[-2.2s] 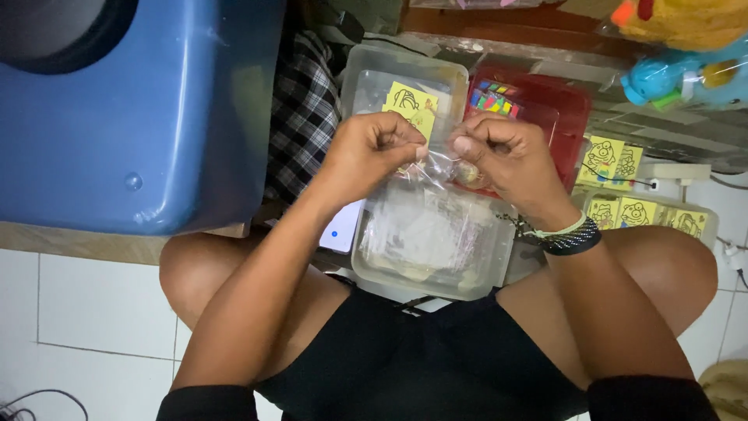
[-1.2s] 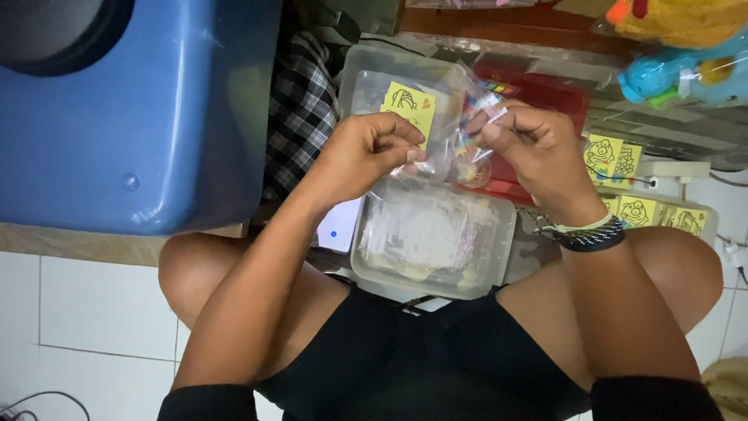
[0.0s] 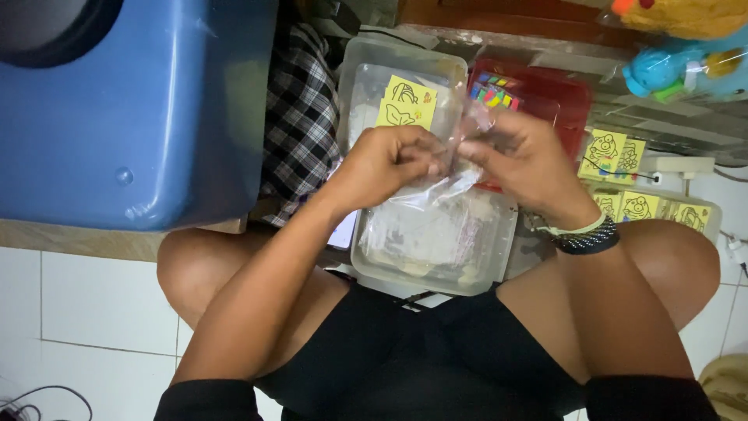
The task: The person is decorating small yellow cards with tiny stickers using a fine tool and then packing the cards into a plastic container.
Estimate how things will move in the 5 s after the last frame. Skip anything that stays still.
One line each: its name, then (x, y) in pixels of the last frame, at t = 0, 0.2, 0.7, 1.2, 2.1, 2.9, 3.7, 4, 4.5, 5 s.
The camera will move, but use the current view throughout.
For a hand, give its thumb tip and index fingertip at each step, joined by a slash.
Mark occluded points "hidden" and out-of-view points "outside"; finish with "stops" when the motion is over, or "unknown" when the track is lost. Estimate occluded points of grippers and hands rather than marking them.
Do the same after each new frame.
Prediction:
clear plastic bag: (453, 158) (447, 123) (398, 95) (427, 119) (439, 129) (431, 151) (384, 124) (394, 122) (376, 91) (388, 96)
yellow card with fish drawing: (400, 119) (400, 119) (400, 119) (400, 119) (400, 119) (400, 119) (400, 119) (405, 118) (414, 117) (487, 99)
left hand: (431, 169)/(439, 155) (423, 135)/(424, 114) (394, 107)/(386, 89) (433, 141)/(394, 78) (411, 131)/(419, 114) (425, 152)/(426, 140) (375, 110)/(375, 97) (380, 114)/(379, 97) (371, 108)/(370, 91) (367, 111)/(366, 95)
right hand: (467, 152)/(465, 130) (461, 146)/(467, 115) (424, 173)/(430, 185) (467, 124)/(470, 129) (452, 137)/(465, 114) (449, 162)/(451, 134) (407, 147)/(399, 124) (395, 131)/(391, 113) (469, 115)/(473, 113) (531, 101)/(538, 92)

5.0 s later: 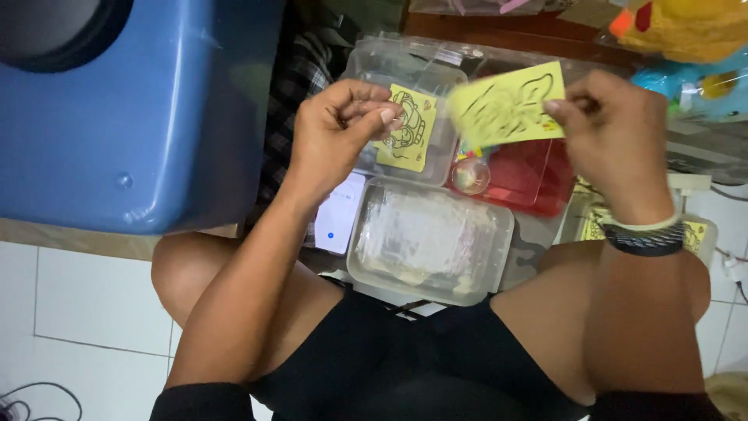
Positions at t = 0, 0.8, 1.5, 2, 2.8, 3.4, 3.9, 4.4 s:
clear plastic bag: (409, 99) (435, 129) (443, 159) (445, 155) (446, 158) (449, 154) (447, 149) (431, 163)
yellow card with fish drawing: (508, 106) (591, 80) (545, 102) (534, 114) (508, 129) (449, 157) (445, 157) (430, 170)
left hand: (388, 113)/(388, 98) (421, 142)/(422, 128) (432, 158)/(435, 145) (432, 162)/(437, 146) (430, 162)/(433, 149) (427, 161)/(429, 152) (425, 157)/(430, 140) (420, 156)/(428, 140)
right hand: (546, 113)/(555, 104) (611, 85)/(633, 86) (560, 106)/(568, 102) (561, 102)/(556, 90) (534, 112)/(525, 95) (480, 148)/(470, 131) (493, 143)/(487, 115) (464, 171)/(454, 149)

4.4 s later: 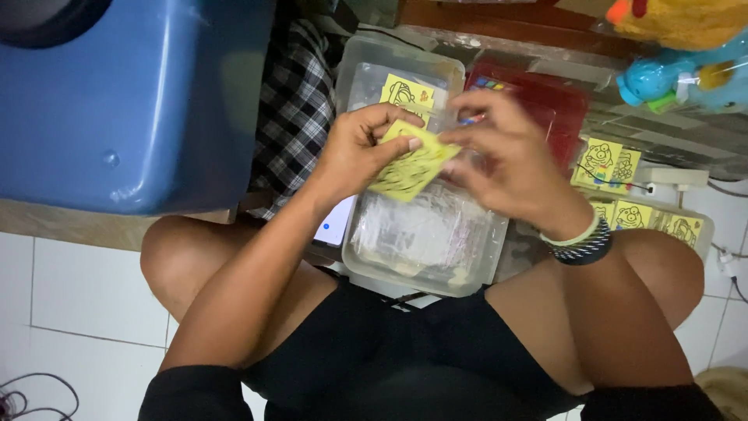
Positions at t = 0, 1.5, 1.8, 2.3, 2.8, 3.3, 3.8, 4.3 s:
clear plastic bag: (421, 152) (436, 161) (433, 160) (435, 145) (426, 131) (428, 125) (426, 122) (441, 142)
yellow card with fish drawing: (411, 160) (428, 163) (425, 165) (426, 156) (412, 141) (416, 138) (415, 133) (425, 156)
bunch of tiny colored pieces: hidden hidden hidden hidden hidden hidden (604, 77) (553, 108)
left hand: (410, 145)/(418, 128) (417, 163)/(426, 152) (420, 162)/(428, 153) (417, 148)/(421, 140) (401, 133)/(403, 122) (402, 131)/(409, 119) (406, 124)/(408, 111) (411, 147)/(413, 139)
right hand: (454, 160)/(444, 137) (457, 162)/(456, 150) (453, 162)/(457, 156) (474, 136)/(468, 122) (508, 98)/(505, 94) (491, 121)/(505, 116) (605, 69)/(601, 62) (531, 110)/(535, 99)

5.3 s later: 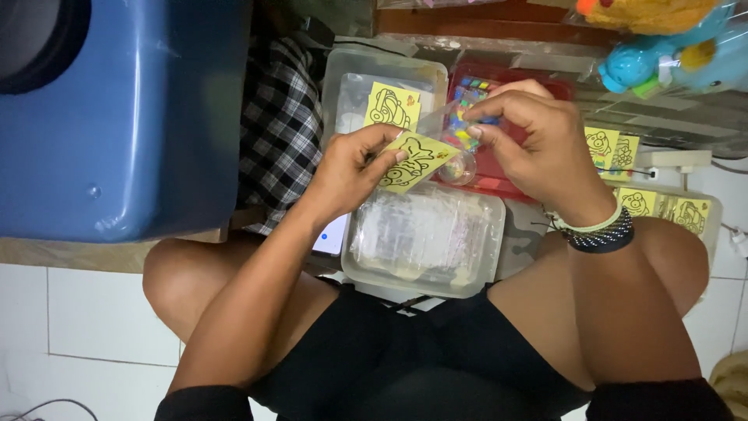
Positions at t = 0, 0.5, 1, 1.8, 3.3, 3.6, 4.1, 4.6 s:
clear plastic bag: (423, 150) (421, 155) (418, 155) (389, 115) (394, 127) (388, 124) (399, 120) (419, 134)
yellow card with fish drawing: (411, 160) (412, 163) (411, 163) (383, 123) (388, 134) (382, 133) (393, 130) (411, 142)
bunch of tiny colored pieces: (482, 120) (448, 145) (442, 149) (411, 111) (417, 121) (412, 119) (425, 119) (437, 131)
left hand: (400, 156)/(406, 143) (402, 159)/(408, 145) (403, 158)/(409, 143) (371, 115)/(374, 100) (379, 123)/(384, 108) (372, 122)/(376, 106) (384, 120)/(390, 107) (396, 134)/(400, 121)
right hand: (478, 134)/(469, 120) (459, 145)/(452, 128) (461, 136)/(454, 117) (422, 221)/(422, 218) (464, 187)/(454, 182) (471, 188)/(459, 185) (482, 162)/(487, 162) (535, 108)/(528, 104)

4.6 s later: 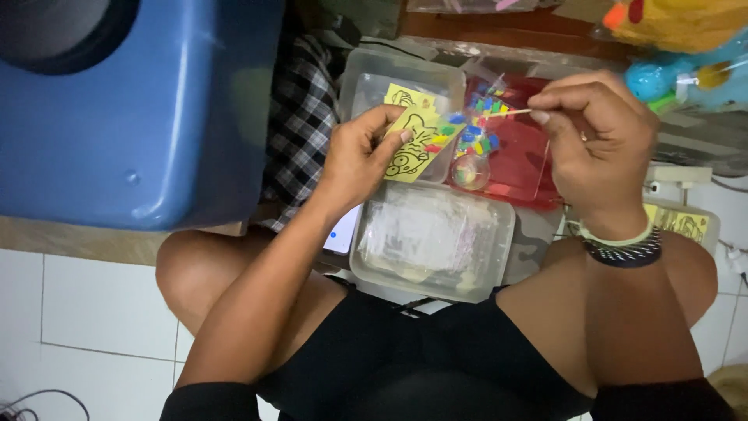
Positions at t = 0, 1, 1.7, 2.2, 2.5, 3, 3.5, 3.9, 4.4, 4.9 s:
clear plastic bag: (427, 136) (434, 148) (438, 144) (448, 144) (443, 142) (468, 127) (441, 151) (429, 152) (423, 141) (420, 145)
yellow card with fish drawing: (418, 144) (427, 159) (430, 153) (443, 153) (437, 146) (463, 131) (439, 157) (429, 154) (423, 141) (420, 145)
bunch of tiny colored pieces: (444, 133) (456, 147) (462, 141) (461, 153) (448, 143) (473, 133) (435, 179) (420, 179) (421, 167) (417, 167)
left hand: (404, 136)/(408, 123) (413, 147)/(415, 130) (418, 144)/(424, 130) (419, 145)/(424, 144) (416, 139)/(420, 136) (422, 160)/(423, 156) (413, 152)/(393, 75) (421, 135)/(435, 107) (413, 124)/(423, 94) (407, 128)/(415, 96)
right hand: (541, 112)/(534, 108) (510, 100)/(525, 60) (487, 107)/(466, 104) (496, 112)/(476, 109) (484, 121)/(474, 108) (500, 106)/(499, 105) (472, 128)/(467, 128) (460, 126)/(472, 103) (444, 137)/(447, 114) (455, 129)/(458, 104)

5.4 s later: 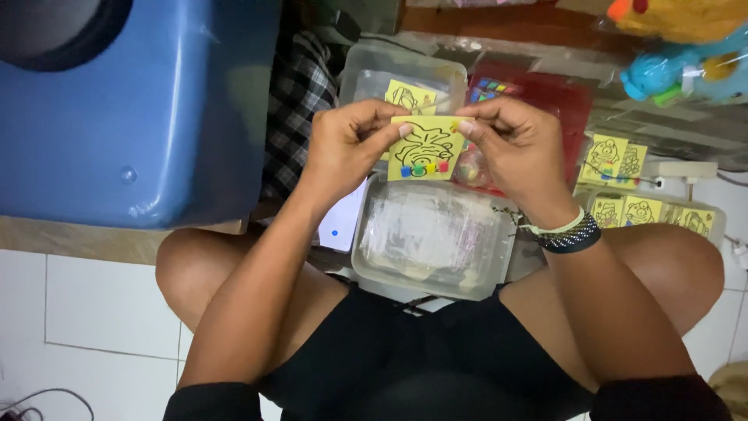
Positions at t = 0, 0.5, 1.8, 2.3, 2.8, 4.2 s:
clear plastic bag: (424, 147) (428, 142) (437, 140) (443, 143) (435, 161) (566, 140)
yellow card with fish drawing: (424, 147) (428, 142) (437, 140) (443, 143) (435, 161) (566, 140)
bunch of tiny colored pieces: (424, 170) (427, 157) (439, 174) (443, 179) (437, 192) (576, 184)
left hand: (402, 129)/(408, 114) (408, 125)/(408, 120) (401, 127)/(400, 124) (402, 127)/(401, 126) (399, 141)/(399, 142) (410, 232)/(409, 212)
right hand: (459, 126)/(458, 113) (456, 126)/(460, 124) (476, 113)/(487, 116) (480, 114)/(488, 118) (467, 151)/(473, 141) (605, 132)/(601, 126)

